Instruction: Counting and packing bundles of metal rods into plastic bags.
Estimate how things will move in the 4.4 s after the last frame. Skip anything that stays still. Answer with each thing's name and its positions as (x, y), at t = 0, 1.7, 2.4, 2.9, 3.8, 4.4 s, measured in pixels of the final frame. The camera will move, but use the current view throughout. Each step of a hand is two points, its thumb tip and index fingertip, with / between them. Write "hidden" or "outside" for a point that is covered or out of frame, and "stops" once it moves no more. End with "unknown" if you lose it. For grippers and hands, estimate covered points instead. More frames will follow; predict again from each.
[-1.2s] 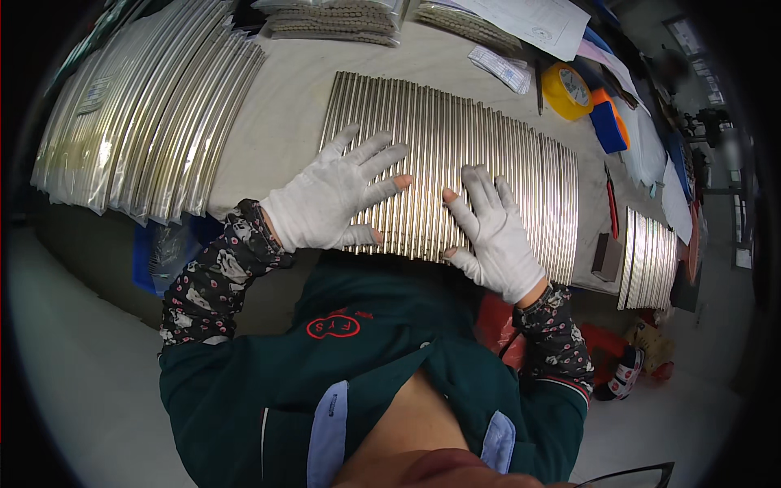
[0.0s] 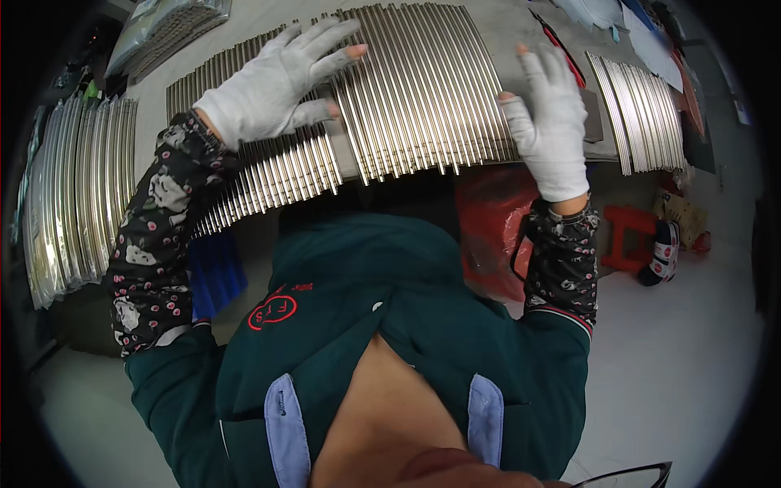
bundle of metal rods: (259, 144) (245, 104) (245, 104) (245, 104) (245, 104) (259, 135)
row of metal rods: (421, 91) (416, 82) (415, 70) stops
brown sanding block: (591, 116) (581, 133) (581, 81) (581, 81) hidden hidden
clear plastic bag: hidden hidden outside outside (525, 14) (536, 22)
left hand: (342, 118)/(370, 47) (475, 106)/(500, 78) (422, 159)/(459, 112) (428, 165)/(459, 117) (338, 117)/(362, 69) (221, 85)/(210, 62)
right hand: (495, 93)/(522, 51) (563, 131)/(589, 116) (586, 17)/(592, 9) (591, 15)/(593, 12) (468, 29)/(474, 6) (230, 95)/(244, 43)

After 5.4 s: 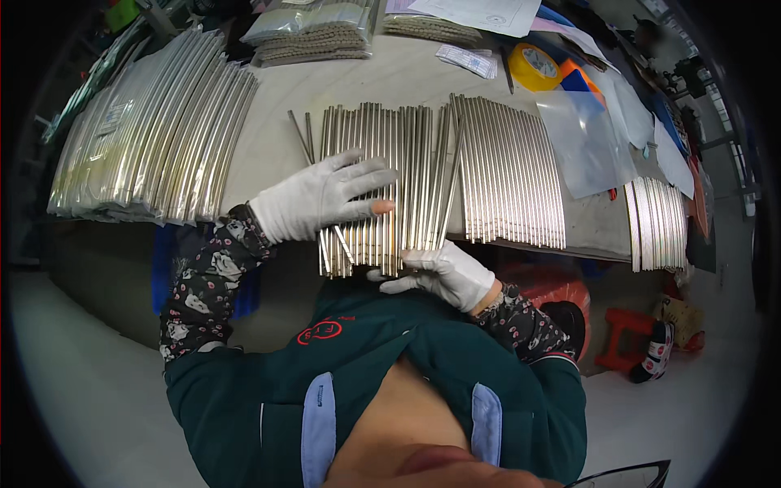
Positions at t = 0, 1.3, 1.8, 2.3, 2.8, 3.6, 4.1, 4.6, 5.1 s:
bundle of metal rods: (384, 183) (440, 67) (433, 72) (429, 77) (434, 80) (428, 80) stops
left hand: (347, 210)/(391, 202) (456, 131)/(453, 57) (482, 60)/(465, 10) (474, 47)/(467, 6) (470, 45)/(458, 12) (446, 40)/(435, 9) (449, 40)/(446, 12) (444, 42)/(441, 18) (441, 43)/(441, 22)
right hand: (403, 252)/(381, 243) (392, 74)/(422, 18) (461, 44)/outside (459, 28)/outside (463, 27)/(475, 9) (455, 21)/outside (449, 21)/outside (449, 19)/outside (449, 18)/outside

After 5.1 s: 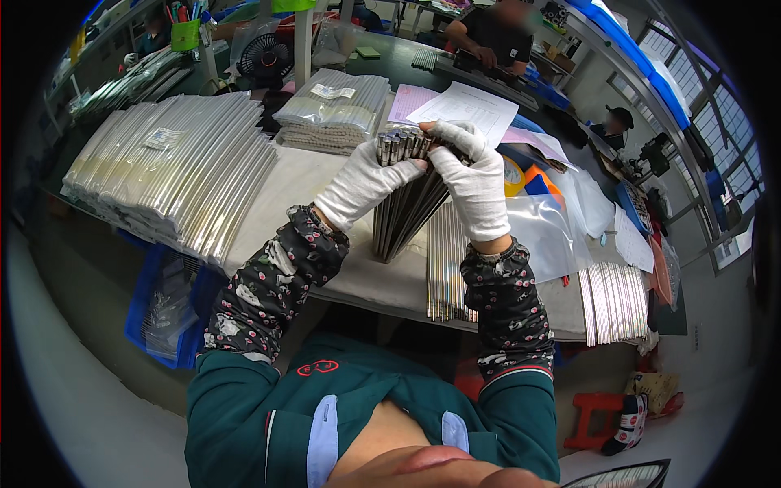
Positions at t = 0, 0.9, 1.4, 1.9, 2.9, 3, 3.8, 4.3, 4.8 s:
brown sanding block: hidden hidden hidden hidden hidden hidden hidden (565, 307) (552, 271)
left hand: (422, 165)/(425, 147) (416, 164)/(419, 144) (421, 171)/(423, 153) (421, 181)/(417, 158) (414, 306)/(419, 288) (411, 309)/(422, 288) (421, 205)/(416, 163) (428, 199)/(418, 156) (423, 195)/(414, 155)
right hand: (430, 146)/(427, 128) (412, 146)/(412, 125) (410, 147)/(410, 125) (399, 152)/(398, 131) (404, 159)/(406, 144) (409, 158)/(409, 143) (394, 188)/(426, 135) (566, 303)/(565, 294) (550, 277)/(556, 263)

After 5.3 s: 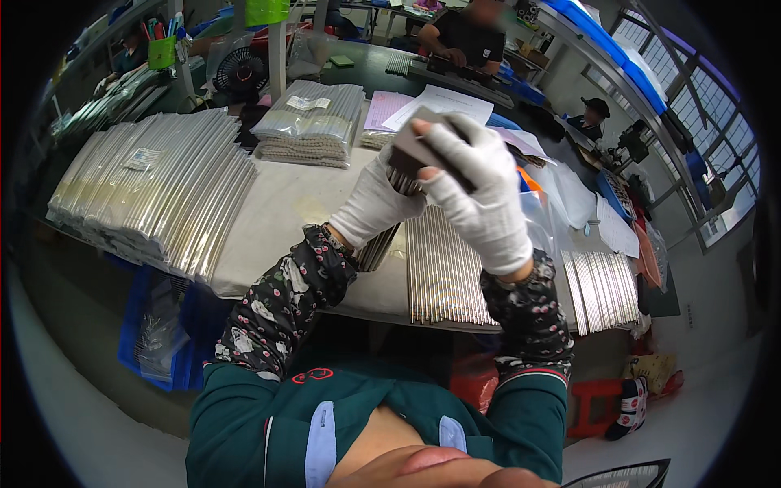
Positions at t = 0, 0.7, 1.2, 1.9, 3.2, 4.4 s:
brown sanding block: (430, 149) (452, 109) (463, 142) hidden (448, 223) (451, 217)
left hand: (429, 194)/(423, 147) (424, 194)/(420, 149) (423, 188)/(419, 152) (368, 261)/(365, 236) (443, 201)/(433, 151) (422, 190)/(412, 151)
right hand: (435, 170)/(443, 128) (435, 116)/(440, 93) (450, 150)/(457, 133) (373, 200)/(378, 194) (441, 240)/(457, 209) (444, 225)/(460, 207)

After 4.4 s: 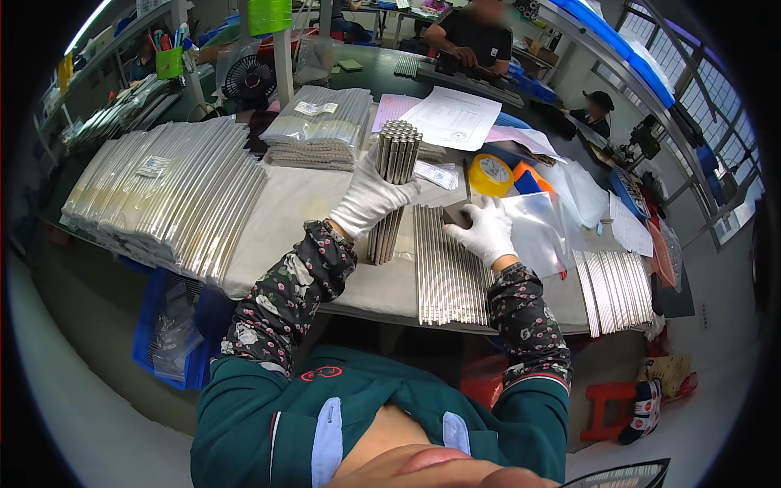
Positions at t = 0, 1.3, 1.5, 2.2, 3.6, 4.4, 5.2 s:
bundle of metal rods: (392, 189) (465, 334) (459, 337) (470, 335) (398, 321) (397, 324) (392, 268)
clear plastic bag: (535, 234) (550, 254) (548, 255) (521, 266) (373, 236) (386, 232) (369, 285)
left hand: (421, 188)/(410, 150) (520, 238)/(527, 242) (520, 238)/(520, 237) (492, 277)/(485, 269) (396, 323)/(405, 317) (377, 294)/(390, 283) (346, 371)/(343, 372)
right hand: (450, 223)/(466, 205) (489, 407)/(477, 383) (492, 404)/(478, 378) (479, 402)/(468, 392) (410, 395)/(398, 382) (402, 393)/(390, 377) (377, 315)/(371, 307)

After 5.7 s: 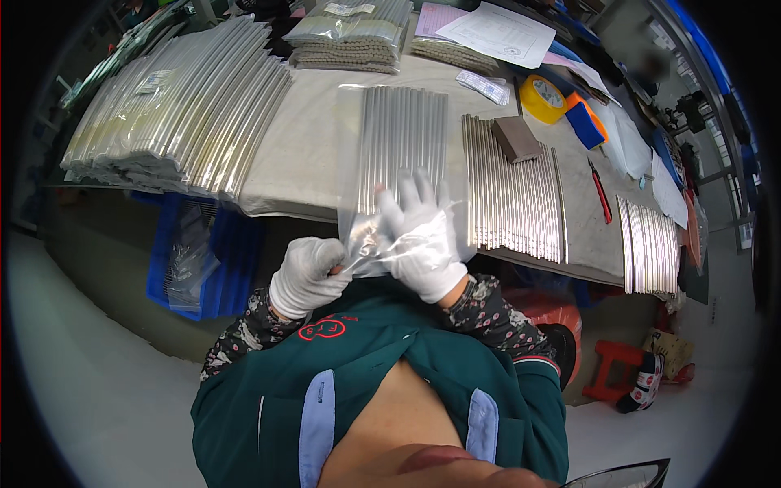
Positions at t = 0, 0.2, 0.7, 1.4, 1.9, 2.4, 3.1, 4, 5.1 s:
row of metal rods: (511, 189) (511, 189) (511, 189) (513, 184) (518, 196) (515, 202) (500, 202) (504, 204) (495, 211)
brown sanding block: (516, 138) (516, 138) (516, 138) (601, 201) (602, 211) stops
left hand: (349, 254)/(336, 264) (353, 271)/(345, 273) (417, 199)/(409, 186) (481, 179)/(500, 180) (476, 168)/(515, 167) (463, 185)/(504, 174) (417, 183)/(498, 166) (452, 197)/(517, 174) (484, 213)/(530, 187)
right hand: (380, 230)/(387, 182) (403, 220)/(405, 180) (520, 161)/(541, 132) (594, 214)/(614, 202) (571, 217)/(574, 217) (567, 219)/(567, 220) (563, 217)/(561, 217) (550, 201)/(569, 221) (559, 215)/(569, 218)

